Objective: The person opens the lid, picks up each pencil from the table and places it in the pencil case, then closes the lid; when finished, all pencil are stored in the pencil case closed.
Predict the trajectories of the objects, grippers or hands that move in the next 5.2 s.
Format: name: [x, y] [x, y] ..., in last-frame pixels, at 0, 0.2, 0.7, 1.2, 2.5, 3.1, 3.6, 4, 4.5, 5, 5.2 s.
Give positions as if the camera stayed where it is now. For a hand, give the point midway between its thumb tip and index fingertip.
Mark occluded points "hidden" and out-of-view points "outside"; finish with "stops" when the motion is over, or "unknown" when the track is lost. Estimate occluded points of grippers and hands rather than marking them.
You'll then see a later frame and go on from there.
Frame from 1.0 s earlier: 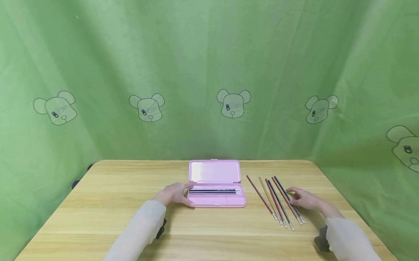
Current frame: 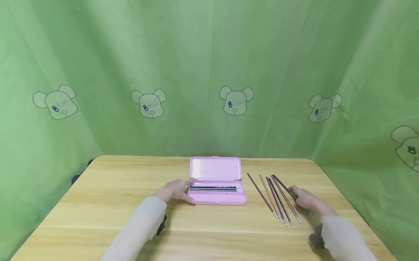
dark striped pencil: [290, 193] [290, 191] [274, 184] [256, 183] [213, 184] stops
right hand: [302, 193] [301, 191] [289, 186] [271, 184] [231, 182] [229, 184] [229, 183] [233, 178] [253, 179] [277, 184] [284, 186]

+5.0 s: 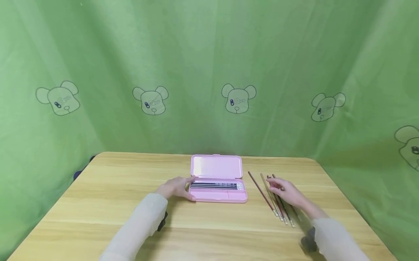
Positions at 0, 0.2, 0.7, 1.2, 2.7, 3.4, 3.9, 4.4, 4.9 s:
red pencil: [291, 204] [291, 204] [291, 204] [287, 195] [245, 182] [215, 179] stops
right hand: [278, 183] [285, 185] [294, 195] [294, 195] [260, 184] [233, 180] [228, 179] stops

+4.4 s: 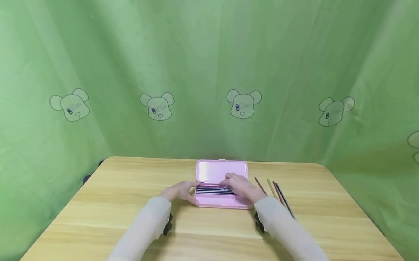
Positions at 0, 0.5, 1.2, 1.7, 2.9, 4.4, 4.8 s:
right hand: [233, 184] [233, 184] [257, 181] [258, 188] [272, 184] [300, 203] [301, 202]

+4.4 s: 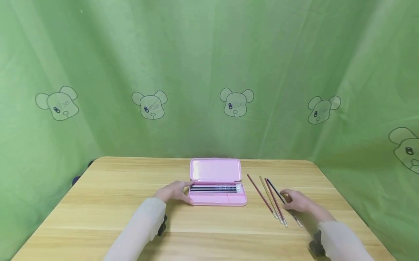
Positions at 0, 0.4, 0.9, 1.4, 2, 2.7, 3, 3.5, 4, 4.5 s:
dark striped pencil: [284, 202] [284, 198] [261, 182] [234, 182] [213, 188] stops
right hand: [291, 198] [291, 197] [273, 184] [251, 184] [232, 188] [230, 189] [231, 189] [239, 186] [262, 183] [280, 192]

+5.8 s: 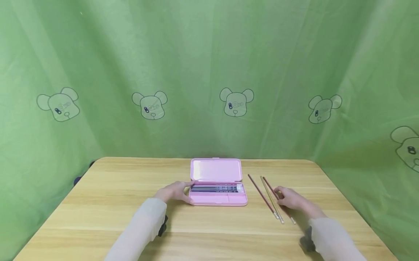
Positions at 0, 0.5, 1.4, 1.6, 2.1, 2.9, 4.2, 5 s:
red pencil: [279, 199] [274, 192] [230, 183] [217, 184] [211, 186] [211, 188] [215, 190] [215, 190]
right hand: [285, 197] [279, 189] [247, 185] [241, 186] [231, 187] [228, 187] [256, 184] [275, 191]

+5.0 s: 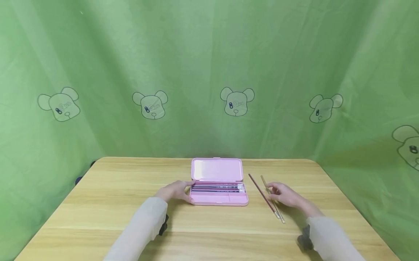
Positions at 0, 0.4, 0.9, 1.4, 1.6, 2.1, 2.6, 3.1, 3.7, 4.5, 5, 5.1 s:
yellow pencil: [272, 199] [273, 199] [274, 196] [273, 190] [271, 186] [248, 183] [225, 184] [213, 185] stops
right hand: [276, 190] [278, 194] [281, 194] [280, 187] [277, 184] [262, 182] [246, 185] [233, 185] [228, 185] [233, 184] [246, 183] [250, 182]

